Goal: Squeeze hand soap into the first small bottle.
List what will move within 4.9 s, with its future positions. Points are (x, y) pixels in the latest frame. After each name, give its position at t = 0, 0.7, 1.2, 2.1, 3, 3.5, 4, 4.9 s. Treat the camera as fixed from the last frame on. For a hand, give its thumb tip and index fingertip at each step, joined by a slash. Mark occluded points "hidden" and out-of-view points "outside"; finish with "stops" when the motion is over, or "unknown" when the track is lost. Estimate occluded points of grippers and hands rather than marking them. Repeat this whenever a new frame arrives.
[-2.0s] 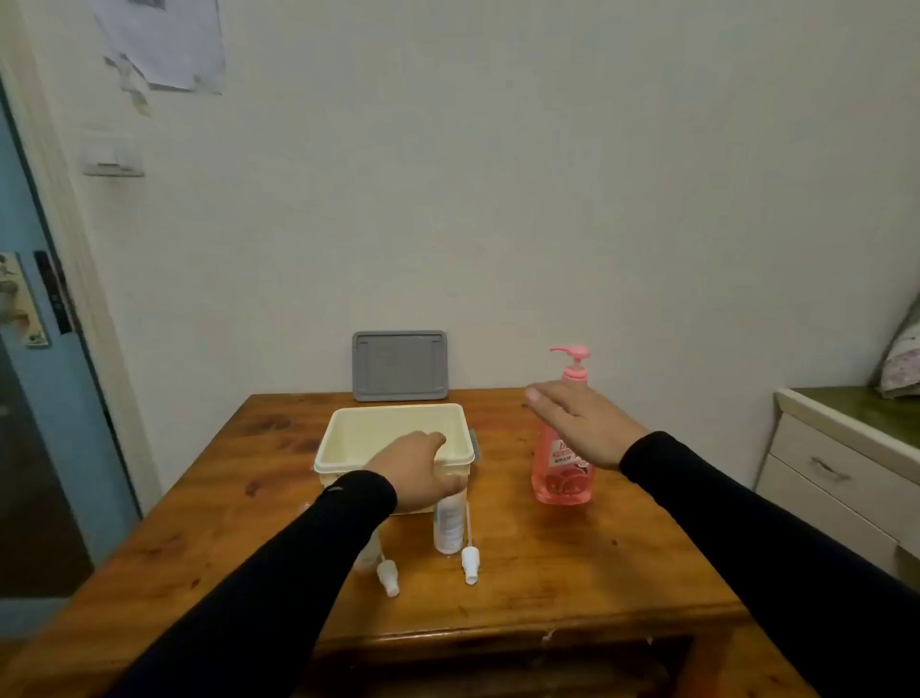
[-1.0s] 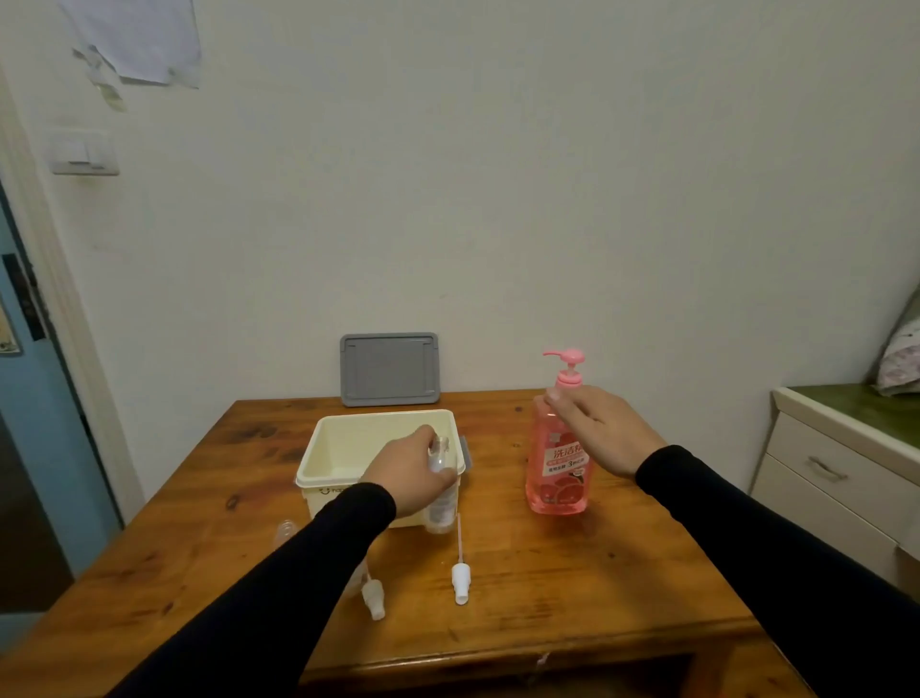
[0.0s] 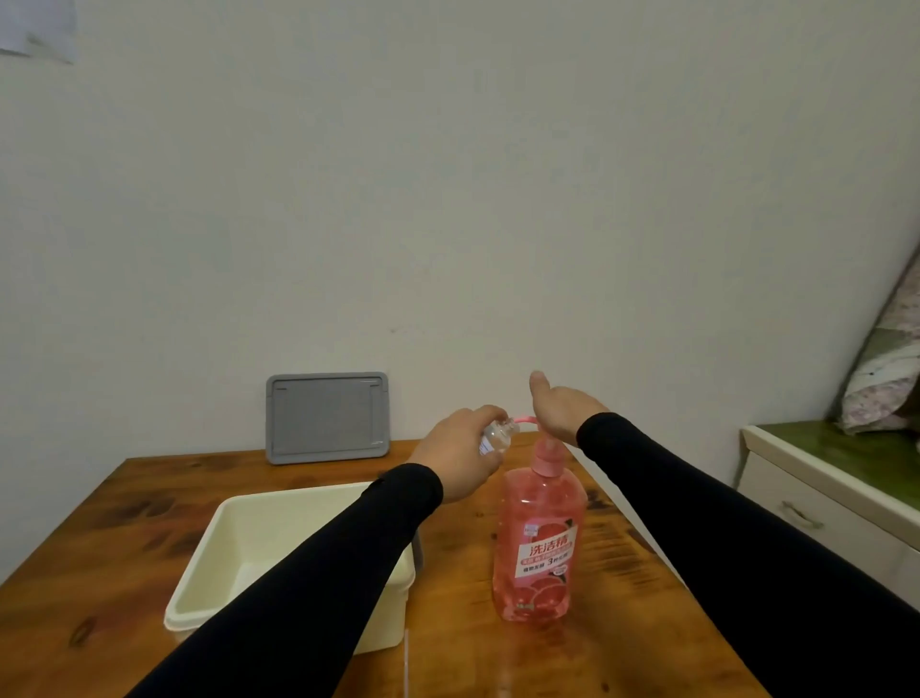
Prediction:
small clear plastic bottle: (490, 442) (497, 449) (500, 447) (502, 452) stops
left hand: (505, 443)/(504, 409) (522, 447)/(520, 416) (525, 442)/(523, 415) (525, 448)/(528, 424) stops
right hand: (536, 372)/(536, 422) (514, 381)/(508, 405) (514, 377)/(507, 395) (513, 385)/(501, 404) (511, 394)/(499, 416) stops

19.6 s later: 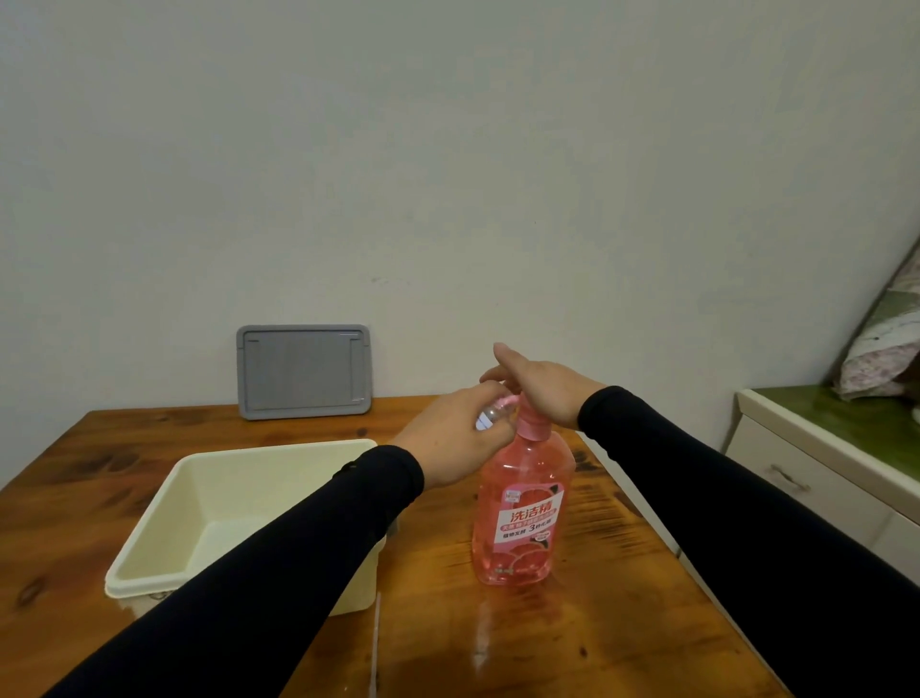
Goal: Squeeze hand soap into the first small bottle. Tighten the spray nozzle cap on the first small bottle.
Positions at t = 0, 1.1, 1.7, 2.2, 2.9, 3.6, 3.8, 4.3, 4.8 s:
small clear plastic bottle: (484, 422) (482, 421) (480, 418) (480, 422) (478, 416) (465, 443) (468, 447) (458, 448) (393, 490)
left hand: (514, 416)/(519, 391) (513, 414)/(518, 394) (514, 411)/(521, 393) (515, 413)/(521, 394) (513, 412)/(519, 394) (518, 408)/(509, 388) (517, 415)/(503, 395) (499, 417)/(480, 391) (429, 453)/(411, 420)
right hand: (494, 342)/(478, 376) (495, 340)/(479, 372) (497, 331)/(479, 362) (491, 339)/(479, 371) (493, 335)/(480, 366) (510, 310)/(509, 363) (513, 309)/(512, 364) (516, 298)/(512, 347) (504, 365)/(509, 393)

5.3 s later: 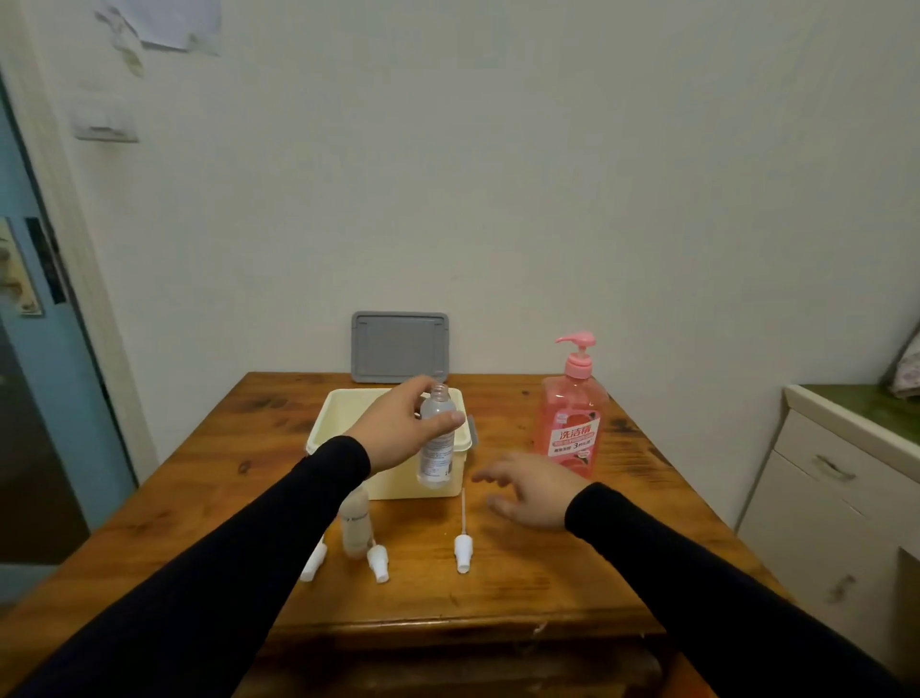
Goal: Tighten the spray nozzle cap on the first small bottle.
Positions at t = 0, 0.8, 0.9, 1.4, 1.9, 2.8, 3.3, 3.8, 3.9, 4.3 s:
small clear plastic bottle: (437, 438) (429, 450) (429, 451) (441, 463) (450, 469) (458, 454) stops
white spray nozzle cap with dip tube: (463, 551) (457, 537) (463, 498) (523, 315) (497, 320) (474, 385) (478, 388) (471, 389) (476, 388) (467, 390)
left hand: (462, 407)/(447, 385) (454, 418)/(438, 396) (454, 420)/(439, 397) (473, 436)/(455, 408) (486, 444)/(468, 417) (491, 424)/(473, 398) (490, 418)/(476, 394) (485, 419)/(468, 394) (490, 421)/(472, 393) (482, 418)/(455, 373)
right hand: (483, 496)/(468, 472) (458, 532)/(447, 521) (467, 500)/(454, 485) (519, 311)/(518, 300) (493, 314)/(492, 300) (468, 381)/(462, 371) (460, 387)/(466, 379) (459, 392)/(468, 393) (452, 390)/(468, 391) (463, 384)/(454, 394)

